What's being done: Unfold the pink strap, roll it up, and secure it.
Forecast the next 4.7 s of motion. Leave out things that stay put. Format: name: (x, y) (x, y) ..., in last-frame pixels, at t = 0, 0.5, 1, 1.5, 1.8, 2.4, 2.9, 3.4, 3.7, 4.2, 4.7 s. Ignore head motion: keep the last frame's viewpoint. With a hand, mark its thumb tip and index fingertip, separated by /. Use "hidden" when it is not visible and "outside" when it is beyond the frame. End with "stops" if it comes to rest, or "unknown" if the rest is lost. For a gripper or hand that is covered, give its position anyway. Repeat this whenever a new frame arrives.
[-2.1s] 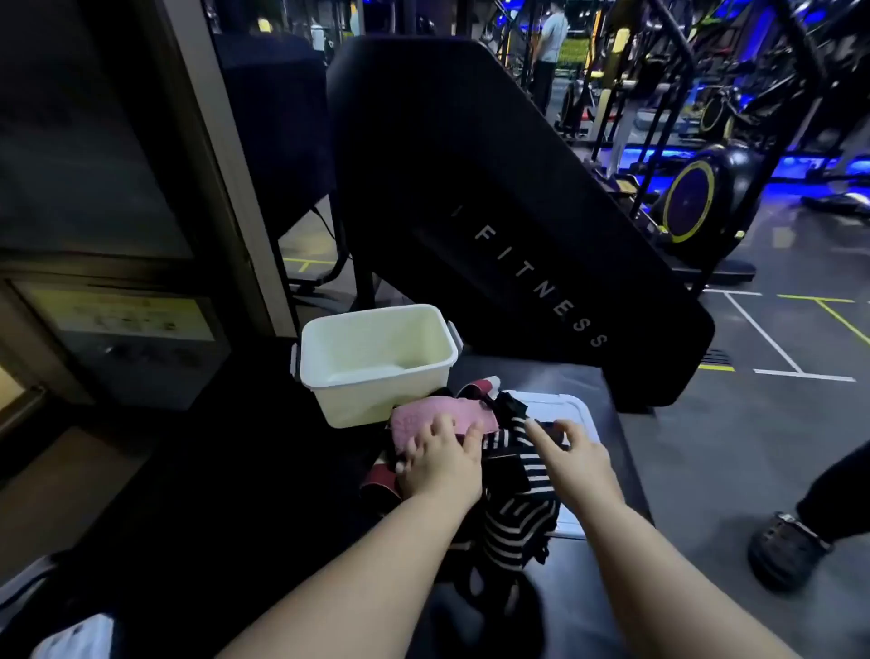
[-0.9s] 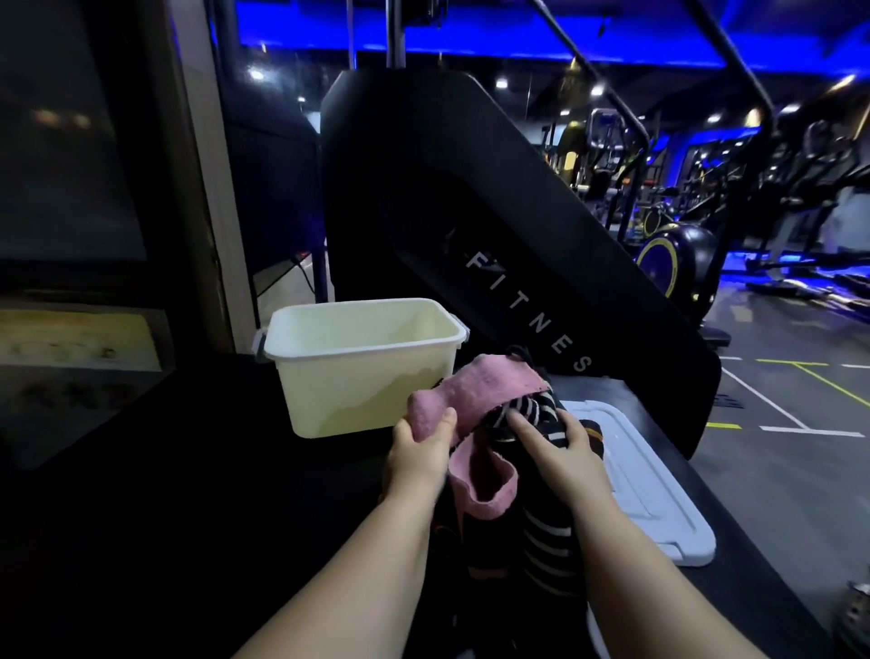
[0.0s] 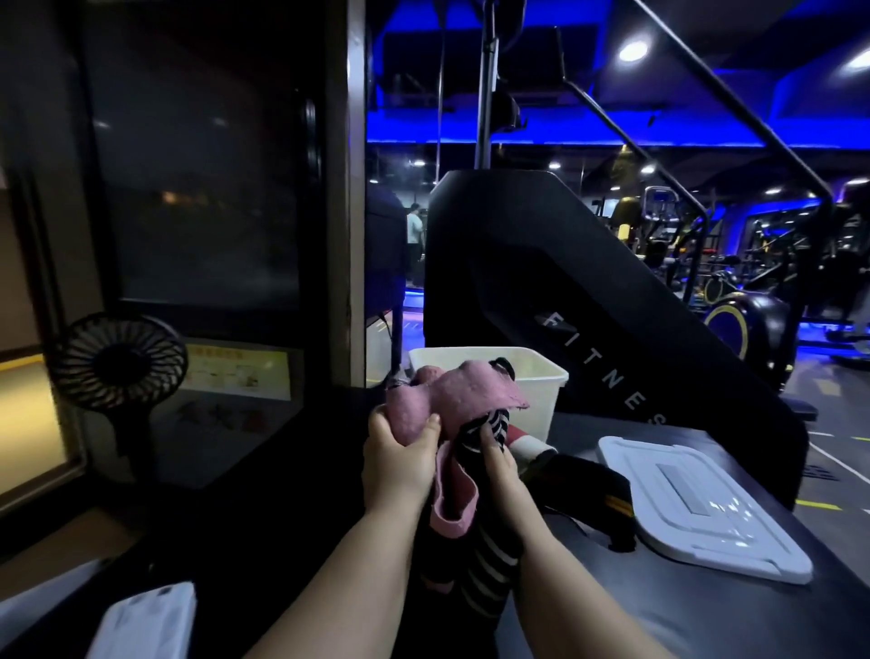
bundle of black, red and striped straps: (469, 455) (514, 488) (503, 505) (466, 484) (435, 462) (450, 485) (424, 498) stops
pink strap with black end: (455, 395) (504, 443) (510, 451) (461, 440) (432, 425) (463, 451) (434, 456) (437, 456) (442, 466) (496, 468) (632, 615)
pink strap with black end: (453, 496) (546, 547) (547, 551) (481, 551) (434, 535) (468, 549) stops
left hand: (434, 414)/(393, 408) (483, 447)/(428, 425) (480, 447)/(417, 427) (425, 436)/(399, 428) (403, 412)/(373, 401) (427, 444)/(385, 430) (409, 457)/(395, 467) (420, 455)/(403, 464) (428, 464)/(406, 455) (488, 467)/(495, 467) (598, 577)/(621, 565)
right hand: (470, 414)/(463, 434) (577, 439)/(579, 444) (534, 451)/(550, 457) (482, 455)/(480, 455) (448, 450)/(432, 452) (494, 463)/(553, 448) (433, 462)/(475, 413) (437, 471)/(457, 455) (432, 485)/(451, 448) (489, 489)/(500, 460) (636, 531)/(622, 520)

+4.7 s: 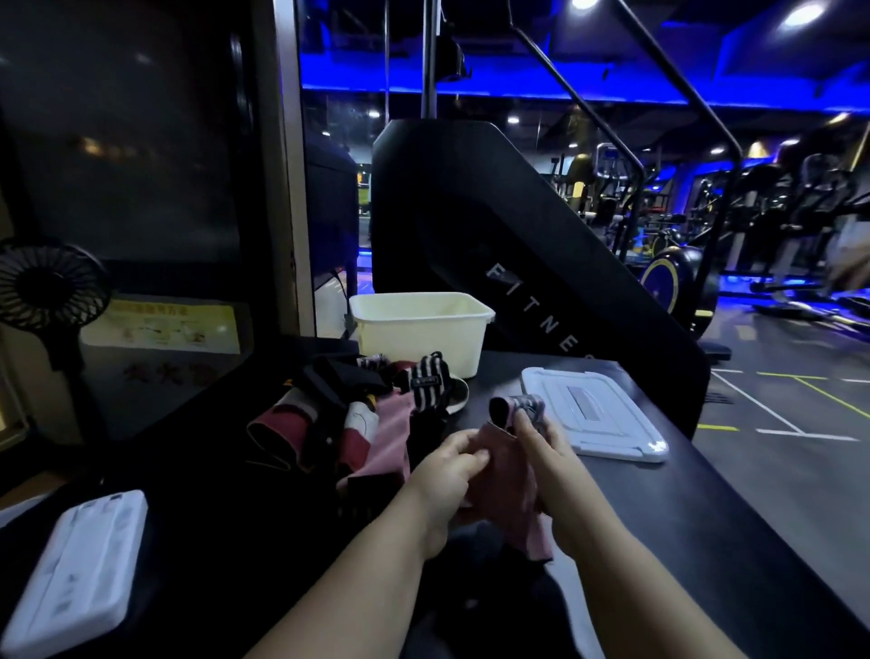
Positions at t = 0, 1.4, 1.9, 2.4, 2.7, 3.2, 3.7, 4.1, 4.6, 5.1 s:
pink strap with black end: (506, 476) (539, 523) (570, 552) (594, 549) (608, 551) (633, 593) (659, 613) (666, 616) (665, 620) (671, 624)
left hand: (485, 454)/(503, 444) (541, 484)/(522, 484) (599, 529)/(579, 531) (603, 510)/(571, 508) (594, 513)/(602, 500) (623, 534)/(593, 535) (663, 590)/(609, 553) (693, 621)/(624, 569) (702, 631)/(630, 572) (695, 627)/(629, 573)
right hand: (505, 410)/(507, 411) (601, 489)/(603, 494) (640, 515)/(658, 524) (673, 537)/(684, 535) (673, 546)/(670, 546) (683, 607)/(718, 591) (723, 599)/(758, 621) (750, 596)/(774, 614) (741, 601)/(791, 592) (732, 609)/(712, 544)

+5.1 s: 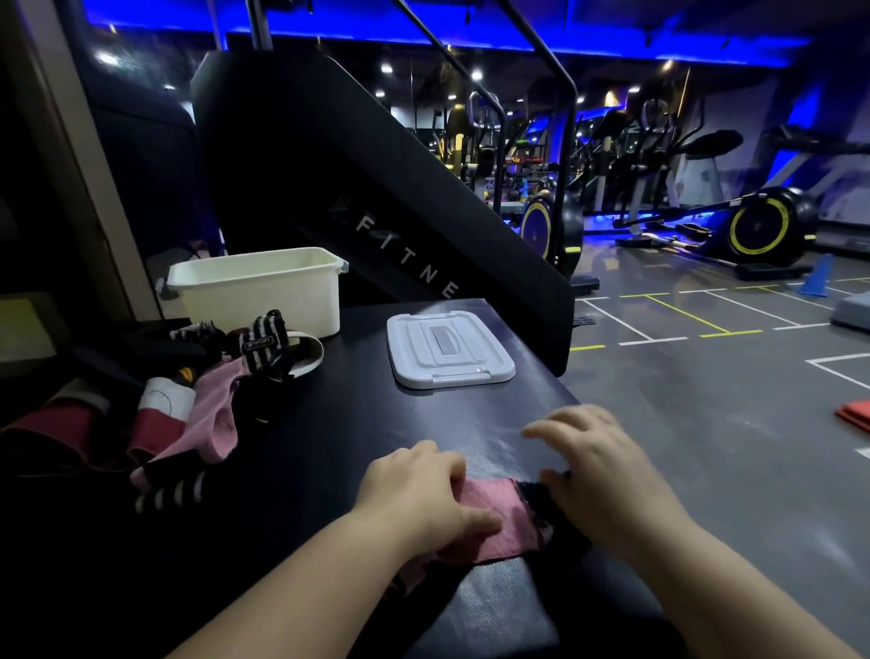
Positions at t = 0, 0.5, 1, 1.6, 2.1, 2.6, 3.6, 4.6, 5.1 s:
pink strap with black end: (489, 519) (446, 521) (408, 519) (423, 491) (447, 494) (452, 485) (414, 544) (373, 558) (330, 564)
left hand: (505, 516)/(457, 485) (432, 490)/(385, 447) (375, 448)/(366, 453) (392, 451)/(387, 455) (438, 447)/(428, 437) (445, 423)/(434, 442) (416, 459)/(370, 464) (369, 488)/(345, 502) (288, 561)/(282, 525)
right hand: (540, 491)/(521, 440) (470, 496)/(475, 479) (426, 508)/(467, 490) (453, 477)/(459, 460) (450, 461)/(457, 462) (466, 466)/(468, 458) (423, 500)/(448, 501) (406, 500)/(435, 498) (400, 505)/(442, 511)

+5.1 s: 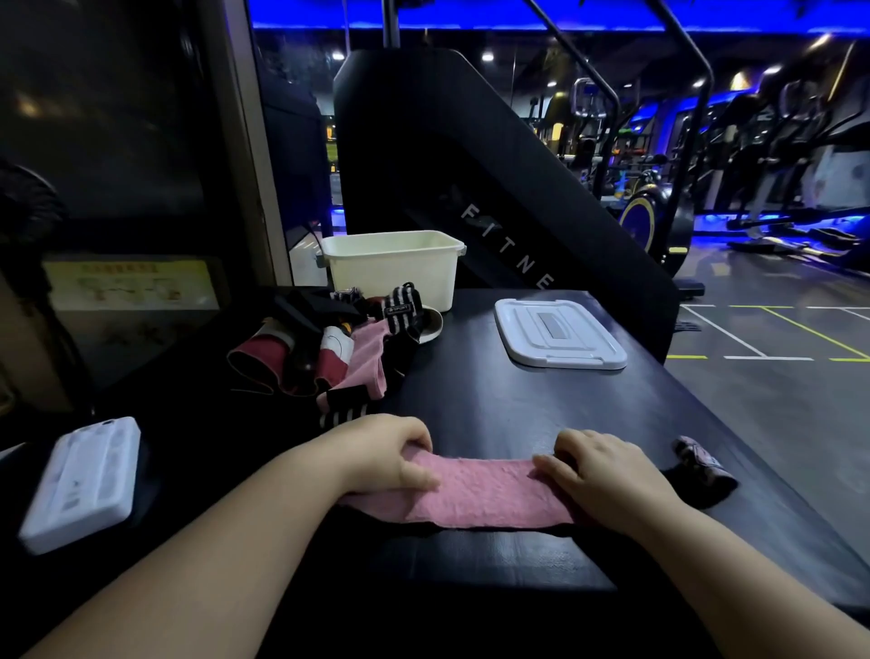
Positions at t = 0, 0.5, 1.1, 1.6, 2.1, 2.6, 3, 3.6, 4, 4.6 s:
pink strap with black end: (473, 492) (436, 496) (437, 498) (442, 498) (437, 496) (411, 501) stops
pink strap with black end: (366, 360) (366, 360) (366, 360) (366, 360) (366, 360) (366, 360) (368, 354) (374, 359) (369, 341) (380, 341)
left hand: (444, 481)/(434, 454) (504, 481)/(497, 438) (497, 500)/(492, 447) (422, 496)/(421, 447) (407, 494)/(401, 447) (351, 378)/(335, 373) (342, 378)/(339, 363) (376, 397)/(358, 372) (361, 342)/(336, 350) (361, 370)/(342, 325)
right hand: (530, 456)/(567, 468) (516, 456)/(523, 440) (546, 499)/(521, 439) (574, 499)/(534, 444) (556, 493)/(535, 450) (403, 390)/(406, 380) (372, 383)/(376, 393) (391, 367)/(384, 369) (368, 360)/(374, 359) (394, 329)/(400, 356)

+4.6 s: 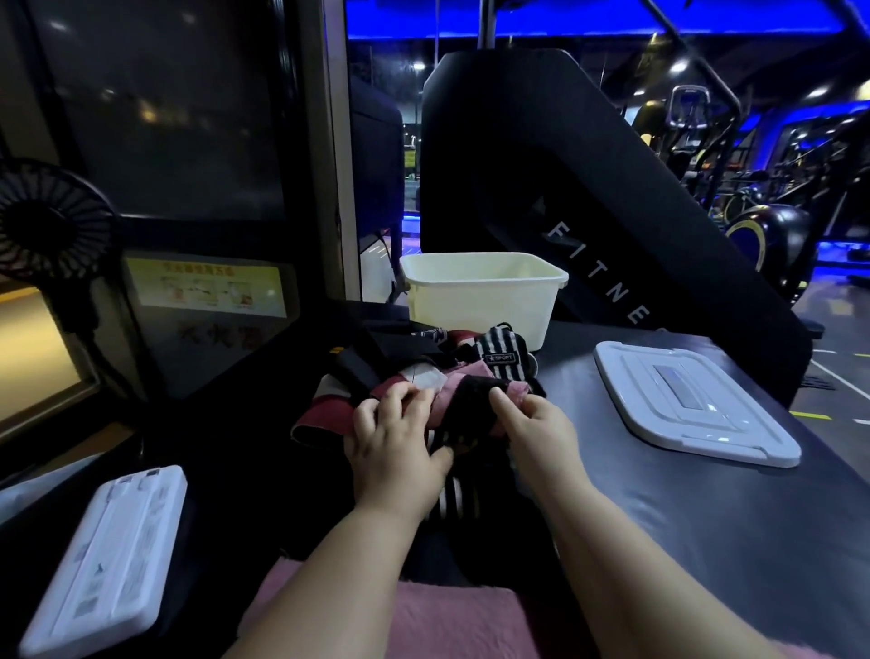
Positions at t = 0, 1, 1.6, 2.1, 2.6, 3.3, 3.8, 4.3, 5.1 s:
pink strap with black end: (473, 399) (473, 399) (495, 409) (514, 401) (550, 368) (485, 494) (460, 500) (451, 491) (476, 494)
left hand: (447, 436)/(428, 375) (440, 419)/(423, 378) (429, 432)/(452, 397) (444, 427)/(440, 407) (513, 364)/(519, 382) (491, 439)/(474, 444) (472, 474)/(445, 463) (451, 467)/(434, 457) (473, 474)/(472, 448)
right hand: (494, 388)/(498, 425) (487, 406)/(485, 413) (510, 399)/(515, 394) (535, 389)/(544, 381) (545, 368)/(573, 338) (526, 424)/(518, 439) (481, 421)/(498, 429) (513, 415)/(519, 419) (505, 475)/(530, 443)

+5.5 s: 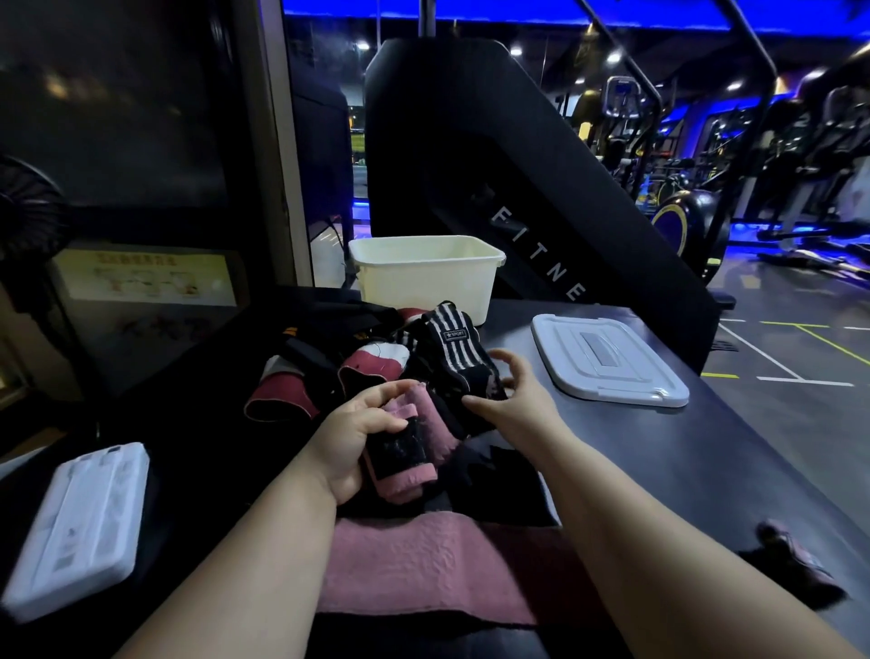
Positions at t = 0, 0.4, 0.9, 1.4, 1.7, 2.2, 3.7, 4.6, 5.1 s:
pink strap with black end: (408, 446) (403, 441) (401, 442) (389, 429) (381, 424) (405, 449) (529, 453) (613, 476) (608, 482)
left hand: (403, 427)/(422, 391) (400, 423)/(415, 385) (395, 422)/(406, 382) (379, 408)/(390, 368) (366, 397)/(382, 368) (393, 437)/(408, 377) (527, 437)/(529, 410) (652, 480)/(605, 463) (592, 474)/(629, 401)
right hand: (460, 397)/(479, 360) (429, 402)/(440, 387) (431, 401)/(447, 405) (445, 384)/(433, 382) (448, 402)/(441, 379) (426, 397)/(421, 401) (577, 431)/(571, 412) (633, 466)/(634, 446) (625, 480)/(631, 466)

